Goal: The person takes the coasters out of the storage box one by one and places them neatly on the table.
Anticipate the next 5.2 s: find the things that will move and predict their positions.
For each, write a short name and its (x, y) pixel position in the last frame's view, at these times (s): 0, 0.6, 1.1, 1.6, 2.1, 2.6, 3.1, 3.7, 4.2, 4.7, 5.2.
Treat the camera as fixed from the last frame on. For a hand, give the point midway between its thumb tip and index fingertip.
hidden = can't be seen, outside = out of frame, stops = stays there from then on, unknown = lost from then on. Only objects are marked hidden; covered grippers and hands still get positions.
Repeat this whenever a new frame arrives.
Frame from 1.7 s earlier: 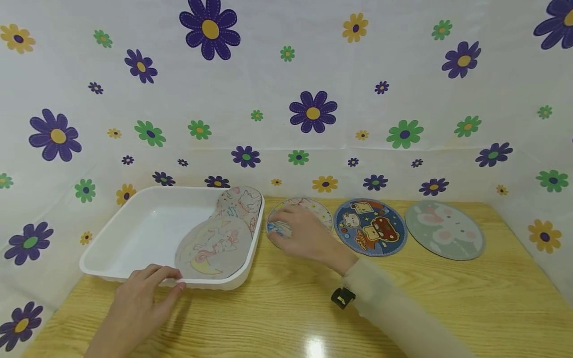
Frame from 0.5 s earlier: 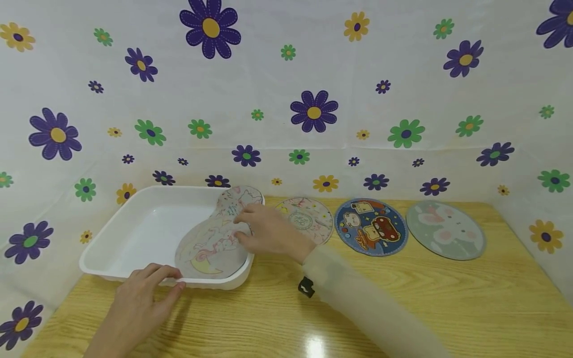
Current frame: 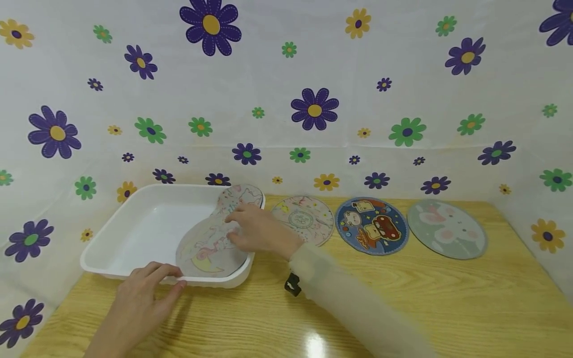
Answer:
pale round coaster with moon and bunny: (214, 247) (214, 247) (214, 247) (214, 246) (213, 246) (213, 246) (211, 243) (214, 236) (220, 230) (225, 229) (230, 228)
left hand: (182, 274) (183, 274) (183, 273) (183, 273) (184, 273) (184, 272) (184, 272) (184, 267) (185, 262) stops
right hand: (222, 226) (216, 224) (216, 227) (217, 224) (221, 230) (221, 220) (213, 217) (224, 208) (233, 207) (239, 211) (244, 212)

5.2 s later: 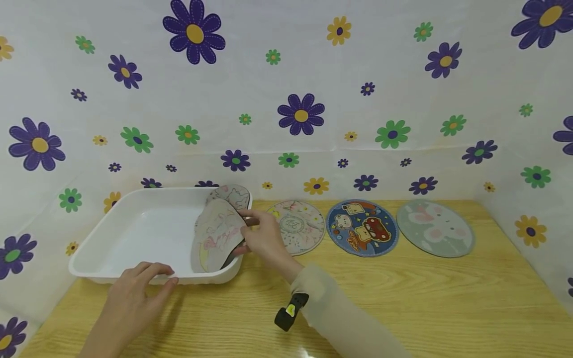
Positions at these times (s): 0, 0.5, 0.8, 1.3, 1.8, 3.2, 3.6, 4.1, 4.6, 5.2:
pale round coaster with moon and bunny: (219, 235) (222, 234) (224, 232) (228, 228) (238, 222) (260, 220) (266, 220) (276, 222) (289, 223) (302, 225)
right hand: (234, 218) (240, 216) (243, 216) (248, 212) (258, 209) (282, 208) (290, 209) (300, 211) (311, 212) (324, 215)

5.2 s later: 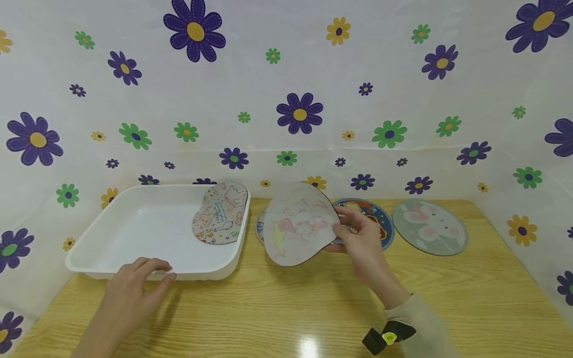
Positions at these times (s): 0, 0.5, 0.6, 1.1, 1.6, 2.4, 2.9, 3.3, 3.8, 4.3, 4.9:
pale round coaster with moon and bunny: (300, 223) (319, 226) (321, 226) (326, 228) (333, 231) (346, 238) (353, 244) (363, 247) (378, 253) (397, 262) (416, 277)
right hand: (322, 213) (340, 216) (341, 216) (346, 219) (353, 221) (366, 227) (374, 232) (384, 236) (399, 245) (415, 253) (433, 262)

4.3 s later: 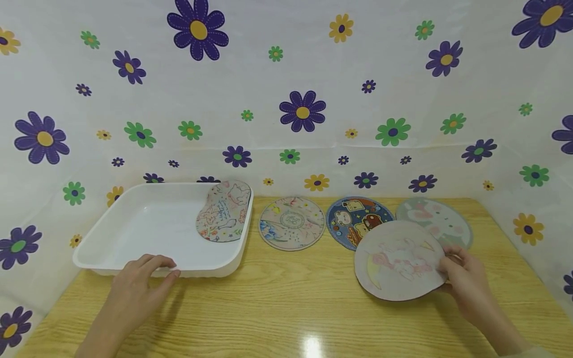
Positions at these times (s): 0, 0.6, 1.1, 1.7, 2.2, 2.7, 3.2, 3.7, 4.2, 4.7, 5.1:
pale round coaster with moon and bunny: (400, 261) (420, 275) (422, 283) stops
right hand: (419, 251) (437, 260) (440, 271) (439, 270) (438, 265) (433, 261) (403, 241) (370, 232) (350, 228) (331, 227) (321, 224)

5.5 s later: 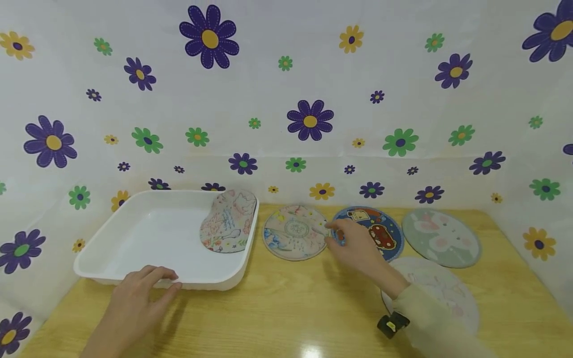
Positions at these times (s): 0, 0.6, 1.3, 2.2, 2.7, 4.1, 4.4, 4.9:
right hand: (313, 229) (290, 220) (268, 215) (247, 206) (244, 207) (232, 200) (238, 202) (253, 211)

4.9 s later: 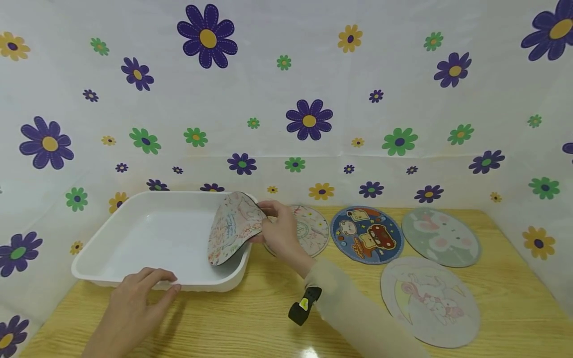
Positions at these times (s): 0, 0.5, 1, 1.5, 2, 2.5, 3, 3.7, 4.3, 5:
floral round coaster with blue lettering: (235, 228) (246, 232) (265, 234) (285, 245) (299, 251) (317, 267) (331, 289) (333, 303) stops
right hand: (253, 211) (269, 217) (290, 219) (312, 228) (326, 233) (341, 244) (351, 263) (354, 272) (351, 267) (351, 267)

